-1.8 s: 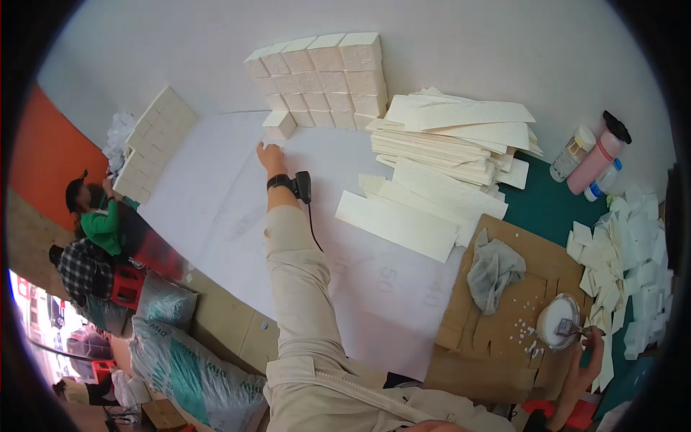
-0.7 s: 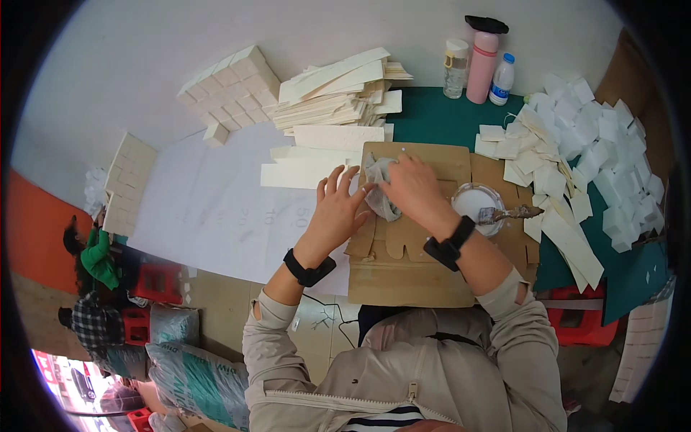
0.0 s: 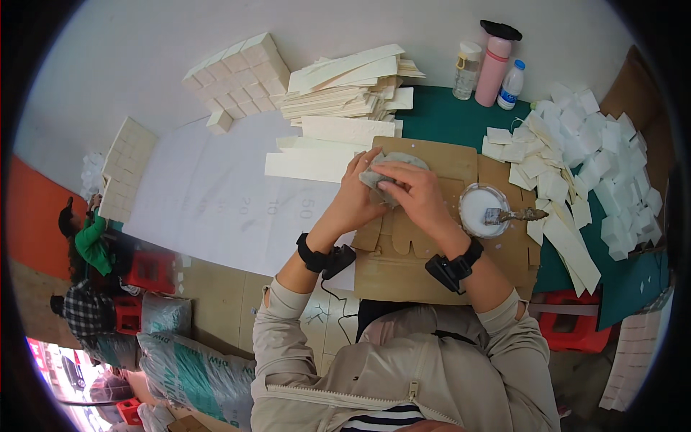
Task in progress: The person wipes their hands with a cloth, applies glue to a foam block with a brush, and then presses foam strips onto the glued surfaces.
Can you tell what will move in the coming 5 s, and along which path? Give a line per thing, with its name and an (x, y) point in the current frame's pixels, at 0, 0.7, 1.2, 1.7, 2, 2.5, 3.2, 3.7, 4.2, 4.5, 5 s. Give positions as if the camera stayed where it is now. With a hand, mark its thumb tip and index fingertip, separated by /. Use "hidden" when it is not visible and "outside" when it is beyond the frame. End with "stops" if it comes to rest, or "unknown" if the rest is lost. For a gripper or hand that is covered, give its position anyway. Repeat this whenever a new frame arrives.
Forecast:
grey cloth: (387, 173) (381, 165) (401, 173) (388, 175) (394, 174) (411, 169) (399, 170) (400, 164) (408, 170) (414, 163) (393, 166)
left hand: (385, 207)/(390, 164) (394, 211)/(404, 187) (380, 192)/(388, 159) (338, 160)/(365, 142) (336, 153)/(371, 135) (334, 150)/(378, 137) (367, 169)/(384, 144) (346, 153)/(382, 140) (351, 156)/(393, 146) (338, 153)/(398, 152) (369, 165)/(408, 164)
right hand: (384, 182)/(377, 167) (398, 164)/(395, 153) (417, 155)/(416, 151) (397, 167)/(395, 156) (396, 166)/(395, 155) (428, 150)/(423, 148) (408, 151)/(404, 154) (408, 156)/(405, 148) (432, 150)/(422, 149) (439, 147)/(427, 142) (402, 156)/(399, 153)

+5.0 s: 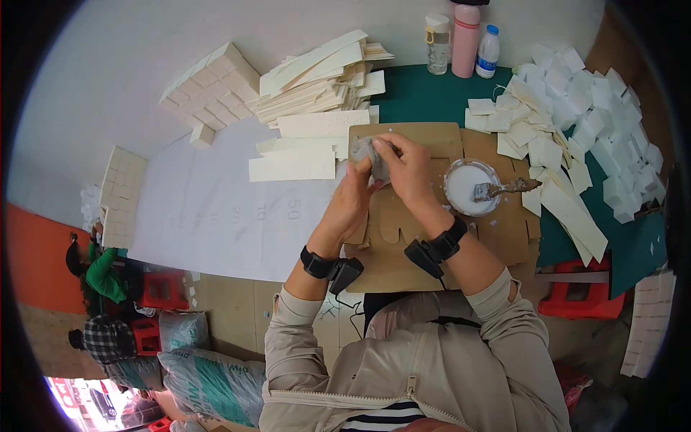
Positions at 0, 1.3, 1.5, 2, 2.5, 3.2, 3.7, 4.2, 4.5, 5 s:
grey cloth: (373, 156) (377, 155) (375, 152) (386, 160) (390, 155) stops
left hand: (341, 160)/(386, 152) (341, 153)/(388, 150) (366, 157)/(386, 155) (374, 133)/(375, 146) (316, 151)/(384, 137) (364, 225)/(379, 207) (364, 230)/(374, 222) (379, 232)/(386, 226) stops
right hand: (377, 144)/(375, 142) (386, 139)/(376, 141) (386, 139)/(375, 139) (491, 204)/(478, 189) (544, 226)/(536, 222) (544, 220)/(536, 219) (534, 221)/(527, 223) (538, 220)/(534, 228) (536, 215)/(529, 217) (555, 137)/(557, 119)

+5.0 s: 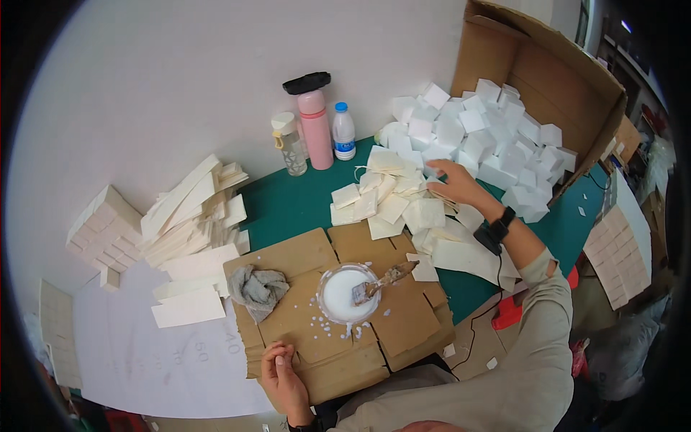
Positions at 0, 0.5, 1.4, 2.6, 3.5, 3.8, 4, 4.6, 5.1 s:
white foam block: hidden (379, 153) (381, 147) (347, 228) (297, 310) (301, 310) (311, 306) (309, 307) (302, 310)
glue brush: (381, 283) (381, 283) (381, 283) (381, 283) (384, 275) (380, 279) (377, 281) (395, 274) (416, 264)
cream square sheet: (387, 161) (381, 170) (374, 187) stops
left hand: (277, 356)/(281, 350) (280, 355)/(284, 351) (284, 354)/(287, 349) (346, 257)/(315, 197) (308, 336)/(269, 309) (315, 337)/(274, 309) (321, 336)/(281, 306) (319, 336)/(278, 306) (314, 338)/(274, 307)
right hand: (431, 187)/(429, 167) (395, 188)/(384, 163) (375, 146)/(378, 120) (382, 232)/(340, 194) (401, 279)/(397, 255) (390, 275)/(384, 261) (382, 276)/(374, 267) (408, 261)/(401, 258) (433, 252)/(427, 252)

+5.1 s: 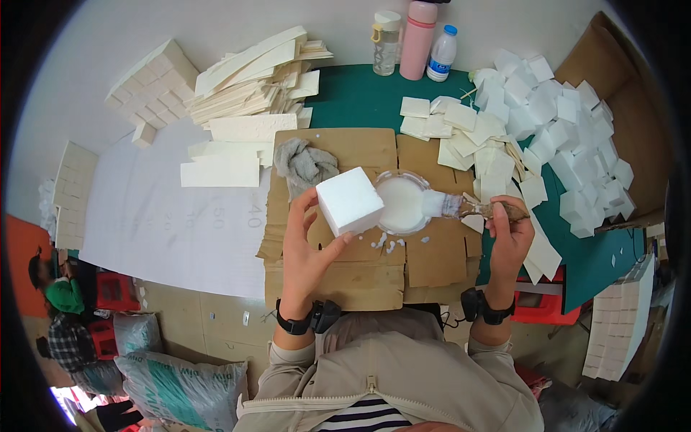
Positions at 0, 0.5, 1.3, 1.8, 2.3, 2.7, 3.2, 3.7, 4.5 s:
white foam block: (350, 202) (370, 204) (383, 203) (385, 207) (386, 202) (379, 196) (382, 201) (384, 205) (379, 201)
glue brush: (474, 207) (476, 192) (473, 188) (459, 185) (460, 190) (460, 196) (475, 189) (470, 183) (469, 189)
left hand: (349, 236)/(320, 190) (362, 235)/(343, 184) (373, 233)/(362, 180) (374, 238)/(366, 184) (372, 233)/(362, 180) (372, 229)/(355, 176) (368, 232)/(354, 179) (367, 236)/(358, 184) (368, 232)/(353, 179)
right hand: (496, 204)/(491, 201) (515, 187)/(499, 182) (507, 179)/(493, 177) (494, 175)/(480, 174) (495, 178)/(481, 176) (493, 182)/(479, 181) (505, 183)/(494, 181) (496, 177)/(484, 176) (493, 181)/(480, 180)

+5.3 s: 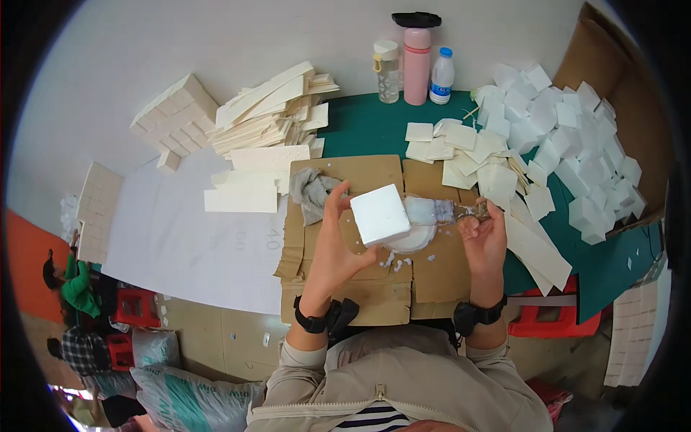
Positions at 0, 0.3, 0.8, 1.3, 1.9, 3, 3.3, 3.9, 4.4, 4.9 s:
white foam block: (380, 215) (380, 216) (376, 218) (376, 219) (392, 213) (399, 210) (395, 210) (399, 220) (397, 222) (393, 217)
glue brush: (457, 211) (456, 212) (454, 213) (452, 213) (466, 209) (470, 207) (478, 210) (446, 199) (464, 200) (472, 204)
left hand: (374, 248)/(346, 181) (376, 249)/(350, 181) (376, 250)/(355, 177) (374, 247)/(362, 186) (388, 241)/(381, 190) (394, 238)/(381, 188) (389, 237)/(375, 188) (391, 246)/(380, 194) (388, 249)/(378, 197) (384, 245)/(368, 195)
right hand: (492, 201)/(479, 200) (492, 201)/(478, 201) (492, 201)/(478, 200) (492, 200)/(480, 199) (508, 196)/(497, 195) (508, 199)/(498, 198) (511, 201)/(500, 199) (495, 188)/(482, 187) (504, 190)/(492, 189) (505, 198)/(493, 197)

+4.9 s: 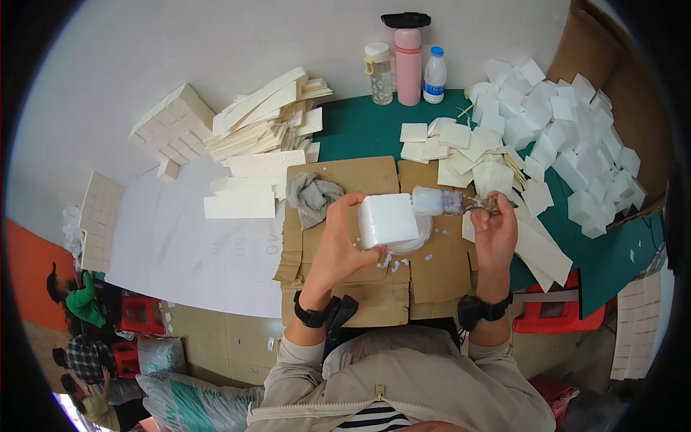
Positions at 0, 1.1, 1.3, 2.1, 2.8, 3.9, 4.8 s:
glue brush: (466, 203) (460, 211) (458, 214) (468, 213) (450, 215) (457, 212) (445, 207)
left hand: (379, 247)/(362, 199) (373, 244)/(351, 198) (373, 245)/(351, 198) (374, 250)/(353, 200) (375, 248)/(360, 200) (384, 249)/(363, 199) (399, 245)/(372, 195)
right hand: (500, 196)/(487, 195) (497, 201)/(485, 200) (495, 203)/(484, 201) (502, 203)/(490, 201) (489, 202)/(476, 198) (504, 224)/(493, 207) (488, 210)/(473, 201)

